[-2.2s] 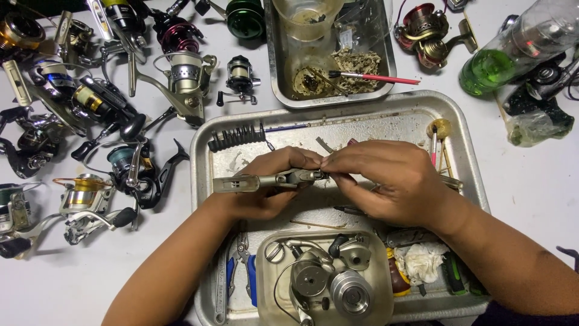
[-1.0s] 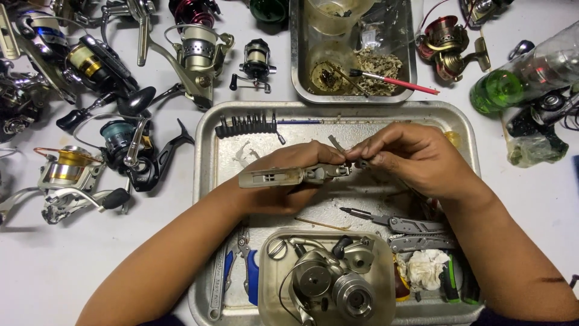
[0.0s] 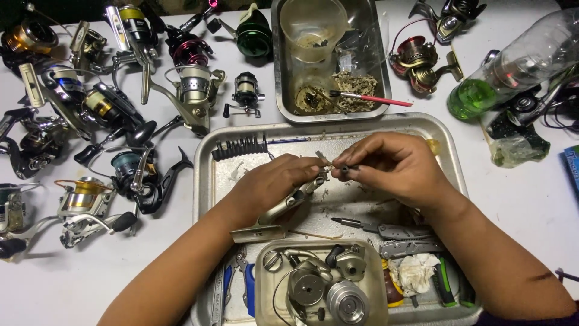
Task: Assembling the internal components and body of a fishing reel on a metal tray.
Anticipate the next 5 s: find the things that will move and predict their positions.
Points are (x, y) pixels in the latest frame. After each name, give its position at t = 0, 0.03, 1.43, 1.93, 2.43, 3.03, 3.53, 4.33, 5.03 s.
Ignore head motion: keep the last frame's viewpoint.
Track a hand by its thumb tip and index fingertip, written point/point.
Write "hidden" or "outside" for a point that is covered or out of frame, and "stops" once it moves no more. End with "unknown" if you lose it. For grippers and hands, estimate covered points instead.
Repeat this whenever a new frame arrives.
silver fishing reel body: (299, 195) (298, 194) (304, 179) (297, 178) (298, 184) (297, 185) (296, 177) (291, 157) (299, 164)
small metal ring bearing: (345, 170) (344, 169) (326, 170) (323, 171) (322, 174) (326, 178) (327, 170) (339, 165) (329, 167)
left hand: (300, 184)/(313, 171) (300, 184)/(312, 172) (307, 189)/(317, 152) (309, 188)/(319, 155) (308, 201)/(322, 158) (281, 219)/(323, 170) (308, 187)/(318, 156) (298, 165)/(313, 149) (304, 178)/(309, 155)
right hand: (351, 174)/(349, 166) (351, 173)/(347, 164) (336, 178)/(332, 176) (333, 180)/(330, 178) (332, 184)/(324, 188) (335, 190)/(327, 190) (334, 174)/(335, 174) (351, 168)/(348, 155) (338, 171)/(334, 159)

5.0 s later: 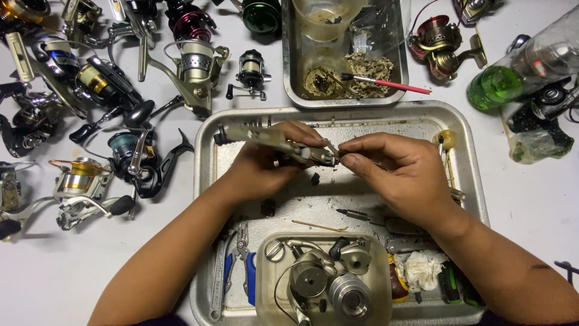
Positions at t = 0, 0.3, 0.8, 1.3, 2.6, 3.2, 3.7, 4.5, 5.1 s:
silver fishing reel body: (306, 153) (302, 156) (302, 162) (300, 162) (308, 150) (310, 168) stops
small metal ring bearing: (338, 158) (337, 154) (335, 154) (332, 157) (333, 160) (356, 151) (346, 158) stops
left hand: (310, 168)/(317, 143) (312, 171)/(322, 145) (285, 188)/(322, 153) (286, 185)/(322, 152) (310, 166)/(325, 148) (315, 183)/(335, 168) (319, 185)/(331, 160) stops
right hand: (348, 162)/(344, 149) (342, 162)/(343, 150) (339, 160)/(341, 150) (339, 166)/(341, 159) (339, 161)/(340, 157) (366, 151)/(362, 144) (356, 161)/(353, 156) stops

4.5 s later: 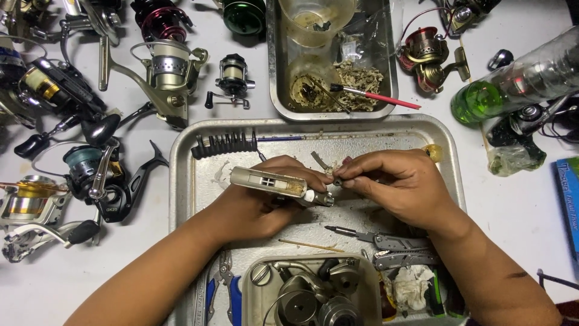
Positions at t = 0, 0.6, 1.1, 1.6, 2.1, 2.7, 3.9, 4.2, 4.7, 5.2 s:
silver fishing reel body: (301, 194) (301, 195) (294, 182) (290, 190) (293, 186) (272, 150) (278, 151) (282, 149) (301, 171) (303, 173)
small metal ring bearing: (337, 182) (338, 182) (332, 190) (332, 196) (330, 198) (310, 220) (311, 225) (312, 217) hidden hidden
left hand: (311, 211)/(324, 188) (310, 216)/(322, 190) (304, 194)/(314, 179) (303, 195)/(311, 189) (303, 198)/(310, 184) (273, 158)/(278, 133) (280, 158)/(283, 140) (288, 158)/(292, 140) (304, 174)/(310, 155) (305, 177)/(314, 156)
right hand: (349, 184)/(346, 177) (347, 185)/(343, 176) (338, 199)/(341, 185) (341, 204)/(343, 194) (340, 206)/(339, 193) (321, 224)/(319, 220) (321, 234)/(319, 230) (318, 220)/(315, 218) (331, 192)/(333, 177) (319, 195)/(325, 178)

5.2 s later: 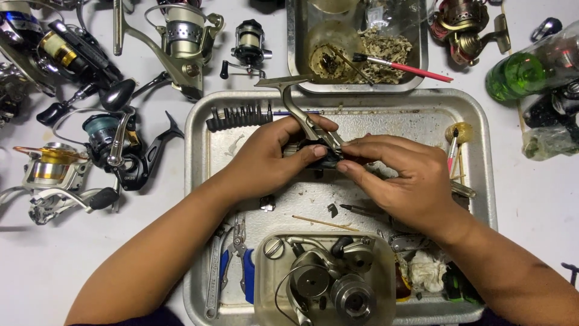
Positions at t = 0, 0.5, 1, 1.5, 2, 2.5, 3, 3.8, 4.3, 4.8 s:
silver fishing reel body: (321, 145) (320, 144) (321, 143) (320, 142) (319, 140) (315, 159) (321, 163) (345, 136) (348, 140) (347, 145)
left hand: (323, 149)/(334, 128) (323, 150)/(333, 136) (323, 151)/(335, 135) (323, 153)/(335, 115) (324, 159)/(311, 85) (334, 193)/(314, 95) (325, 178)/(317, 93) (326, 156)/(336, 125) (318, 153)/(329, 141) (318, 161)/(327, 151)
right hand: (338, 169)/(344, 151) (339, 165)/(346, 159) (340, 165)/(344, 156) (336, 162)/(341, 140) (339, 160)/(342, 141) (336, 179)/(337, 144) (351, 169)/(338, 148) (355, 156)/(356, 127) (363, 141)/(360, 118) (360, 146)/(357, 121)

